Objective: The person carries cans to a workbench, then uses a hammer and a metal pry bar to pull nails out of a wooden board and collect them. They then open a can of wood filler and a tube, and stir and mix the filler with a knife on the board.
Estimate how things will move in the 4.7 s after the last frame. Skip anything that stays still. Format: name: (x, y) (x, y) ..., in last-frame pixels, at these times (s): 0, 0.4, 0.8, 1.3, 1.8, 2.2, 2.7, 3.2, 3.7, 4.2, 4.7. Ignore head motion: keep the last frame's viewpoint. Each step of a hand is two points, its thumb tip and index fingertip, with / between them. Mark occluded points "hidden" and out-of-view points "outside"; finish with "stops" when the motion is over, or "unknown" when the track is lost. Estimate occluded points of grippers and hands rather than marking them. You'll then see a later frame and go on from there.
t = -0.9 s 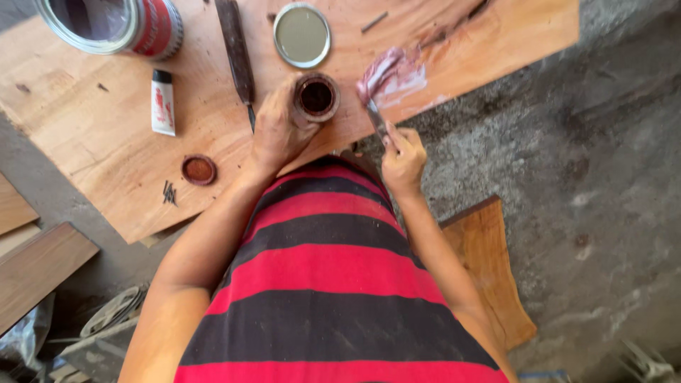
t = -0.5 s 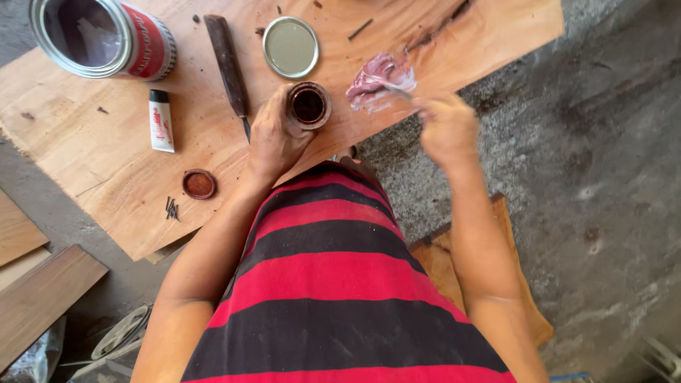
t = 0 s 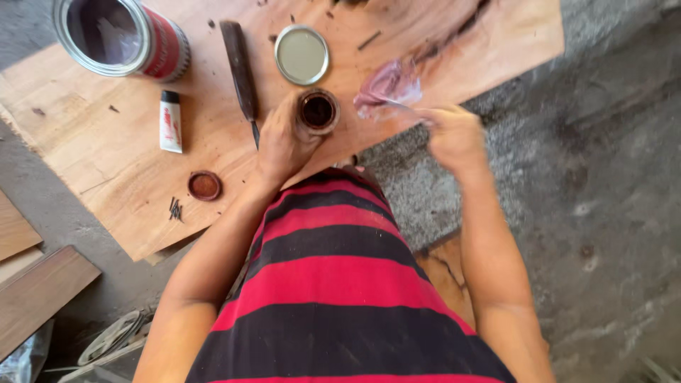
metal mixing knife: (406, 109) (404, 119) (392, 122) (401, 118) (408, 127) (413, 121) (424, 116) (394, 129) (383, 135) (416, 95) (415, 101)
right hand: (427, 120)/(419, 110) (432, 116)/(424, 111) (415, 138)/(409, 125) (419, 129)/(411, 114) (424, 133)/(420, 121) (414, 132)/(410, 127) (431, 126)/(425, 108) (419, 138)/(412, 128) (398, 145)/(392, 128) (437, 113)/(428, 101) (437, 118)/(421, 102)

